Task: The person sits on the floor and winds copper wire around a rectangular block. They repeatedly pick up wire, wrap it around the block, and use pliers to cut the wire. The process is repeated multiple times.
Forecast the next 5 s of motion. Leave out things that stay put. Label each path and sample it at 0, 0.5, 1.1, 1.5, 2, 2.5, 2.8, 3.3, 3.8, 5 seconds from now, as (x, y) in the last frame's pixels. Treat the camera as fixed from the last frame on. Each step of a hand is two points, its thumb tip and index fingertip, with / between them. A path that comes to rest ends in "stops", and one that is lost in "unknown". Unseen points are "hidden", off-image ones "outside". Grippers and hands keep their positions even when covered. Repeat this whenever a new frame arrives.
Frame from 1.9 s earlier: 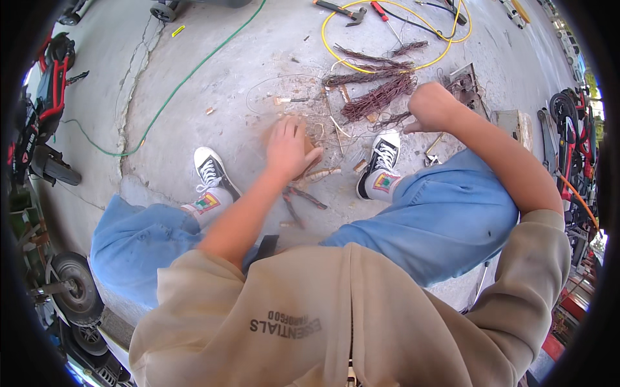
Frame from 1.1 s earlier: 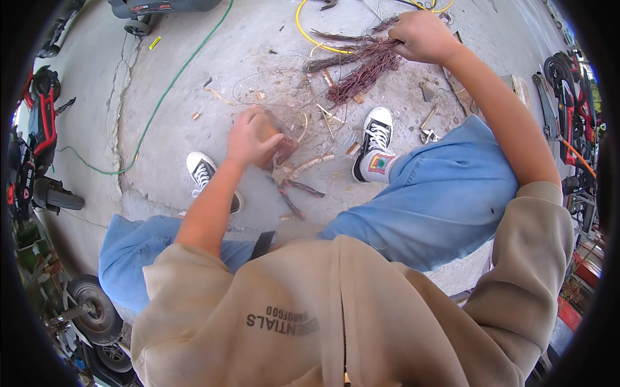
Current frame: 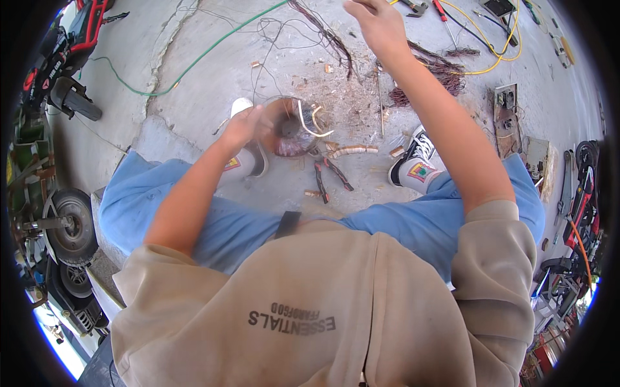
bundle of copper wire: (325, 32) (238, 47) (238, 47) (238, 47) (238, 47) (238, 47) (273, 54) outside (380, 18) (500, 26)
red and black pliers: (326, 171) (322, 170) (347, 153) (246, 170) (282, 165) (288, 164) (287, 161) (285, 171) (357, 186) (357, 186)
left hand: (261, 104)/(266, 120) (247, 100)/(252, 114) (245, 74)/(250, 89) (243, 72)/(250, 86) (243, 73)/(249, 87) (247, 74)/(252, 90) (258, 87)/(263, 106) (237, 49)/(242, 73) (304, 86)/(290, 92) (413, 7)/(402, 27)
right hand: (338, 13)/(346, 15) (335, 177)/(341, 173) (385, 177)/(376, 166) (320, 208)/(283, 191) (308, 177)/(285, 163) (307, 180)/(291, 162) (296, 170)/(287, 151) (301, 187)/(300, 184) (416, 72)/(432, 59) (458, 11)/(464, 16)

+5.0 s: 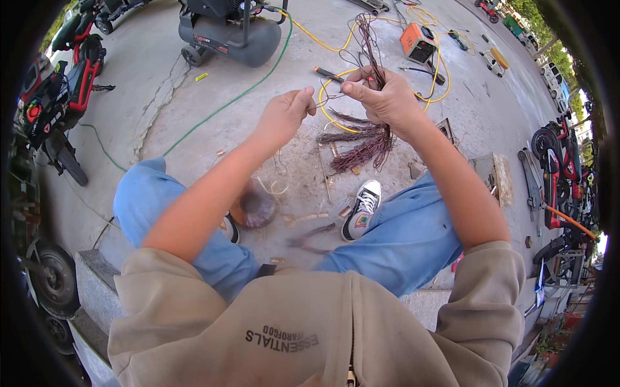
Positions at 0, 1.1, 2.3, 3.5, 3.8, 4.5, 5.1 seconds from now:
bundle of copper wire: (377, 82) (304, 99) (306, 231) (315, 230) (326, 203) (349, 112) (349, 112)
left hand: (316, 94)/(314, 110) (271, 73)/(287, 86) (309, 208)/(306, 180) (304, 228)/(296, 216) (319, 196)/(316, 183) (256, 227)/(250, 231) (239, 226)/(234, 214)
right hand: (341, 87)/(353, 86) (305, 139)/(315, 117) (330, 218)/(328, 210) (315, 243)/(330, 249) (326, 218)/(339, 224) (334, 206)/(332, 196) (271, 186)/(275, 180)

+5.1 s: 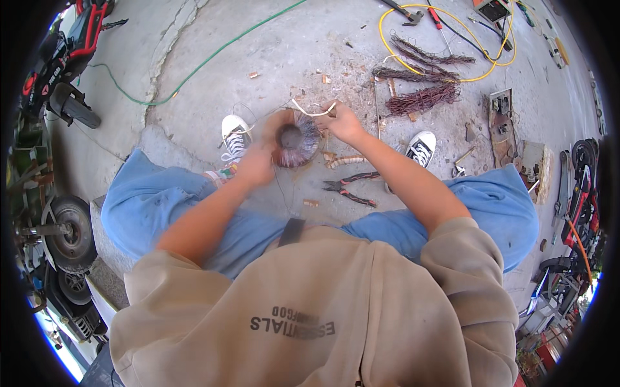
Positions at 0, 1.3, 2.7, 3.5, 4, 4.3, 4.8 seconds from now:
copper-wound transformer core block: (292, 137) (318, 116) (303, 108) stops
copper wire strand with white sleeve: hidden (284, 68) (339, 33) (242, 52) (277, 75) (284, 76) (256, 55)
left hand: (271, 162)/(267, 148) (318, 103)/(306, 108) (274, 82)/(269, 78) (94, 34)/(110, 62) (187, 58)/(207, 65) (181, 44)/(192, 46) (181, 53)/(196, 48)
right hand: (315, 119)/(320, 112) (333, 117)/(339, 127) (412, 29)/(416, 62) (374, 95)/(394, 125) (372, 93)/(387, 122) (371, 100)/(382, 124) (316, 92)/(317, 88)

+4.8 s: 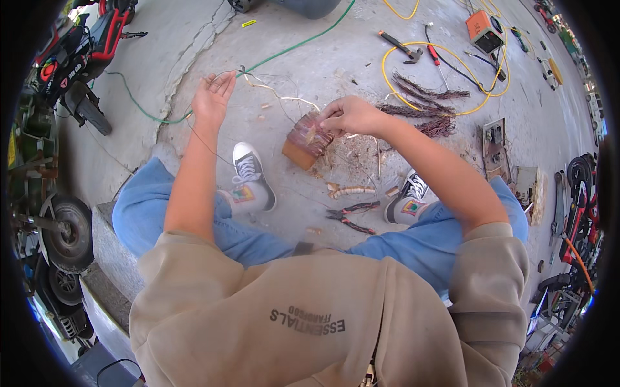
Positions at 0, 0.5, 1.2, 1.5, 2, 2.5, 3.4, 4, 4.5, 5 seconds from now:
copper wire strand with white sleeve: (271, 89) (266, 79) (273, 79) (280, 93) (379, 44) (531, 98) (533, 131) (394, 135) (374, 120) (372, 125)
left hand: (201, 79)/(215, 75) (233, 61)/(244, 68) (222, 62)/(228, 80) (214, 71)/(225, 75) (291, 102)/(286, 96) (269, 138)/(266, 136) (296, 118)/(292, 115) (286, 123)/(282, 130) (280, 110)/(275, 118) (279, 146)/(283, 145)
right hand: (324, 127)/(324, 123) (276, 104)/(284, 90) (292, 82)/(287, 85) (304, 108)/(298, 108) (383, 48)/(381, 56) (525, 103)/(522, 109) (534, 133)/(530, 129) (424, 169)/(414, 157) (335, 153)/(347, 145) (330, 155)/(327, 154)

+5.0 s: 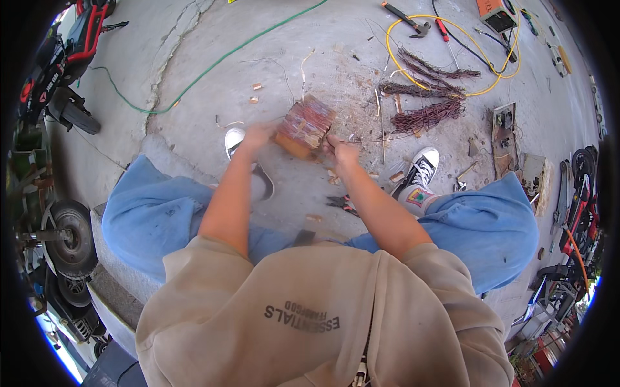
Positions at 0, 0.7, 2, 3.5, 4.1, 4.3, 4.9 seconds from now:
copper-wound transformer core block: (304, 127) (312, 131) (308, 139) stops
copper wire strand with white sleeve: (376, 104) (379, 97) (385, 52) (348, 80) (350, 96) outside (266, 72)
left hand: (275, 129)/(279, 127) (290, 117)/(296, 123) (202, 82)/(207, 81) (309, 204)/(311, 199) (221, 67)/(218, 74) (125, 8)/(136, 45) unknown
right hand: (330, 137)/(327, 136) (319, 135)/(315, 131) (432, 110)/(422, 116) (390, 64)/(376, 113) (443, 158)/(436, 169) (453, 128)/(435, 139) (364, 150)/(397, 95)

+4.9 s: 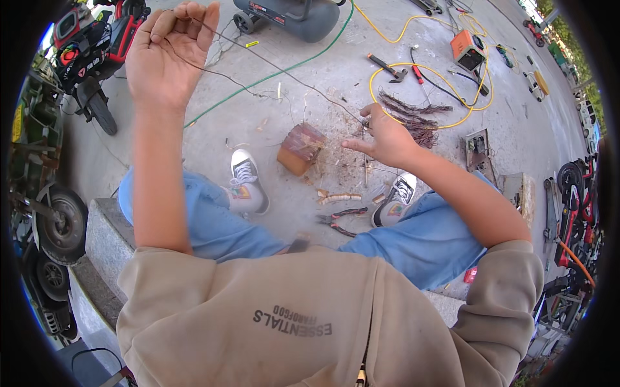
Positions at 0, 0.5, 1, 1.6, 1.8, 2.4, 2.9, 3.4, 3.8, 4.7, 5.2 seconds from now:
copper wire strand with white sleeve: (286, 74) (268, 94) (380, 83) (438, 100) (432, 102) (332, 77) (333, 72) (320, 89) (353, 142) (363, 183) (364, 187)
left hand: (164, 13)/(156, 39) (180, 20)/(177, 40) (328, 88)/(338, 93) (427, 118)/(430, 138) (406, 108)/(405, 130) (351, 57)/(336, 54) (337, 1)/(344, 32) (278, 14)/(294, 44) (335, 113)/(325, 114) (359, 190)/(349, 188) (356, 187)/(351, 186)
right hand: (344, 146)/(368, 111) (307, 138)/(310, 129) (428, 22)/(434, 45) (480, 28)/(482, 56) (481, 39)/(483, 66) (299, 123)/(307, 78) (303, 82)/(321, 111) (329, 103)/(334, 109) (391, 150)/(390, 150) (374, 189)/(383, 186) (374, 197)/(380, 193)

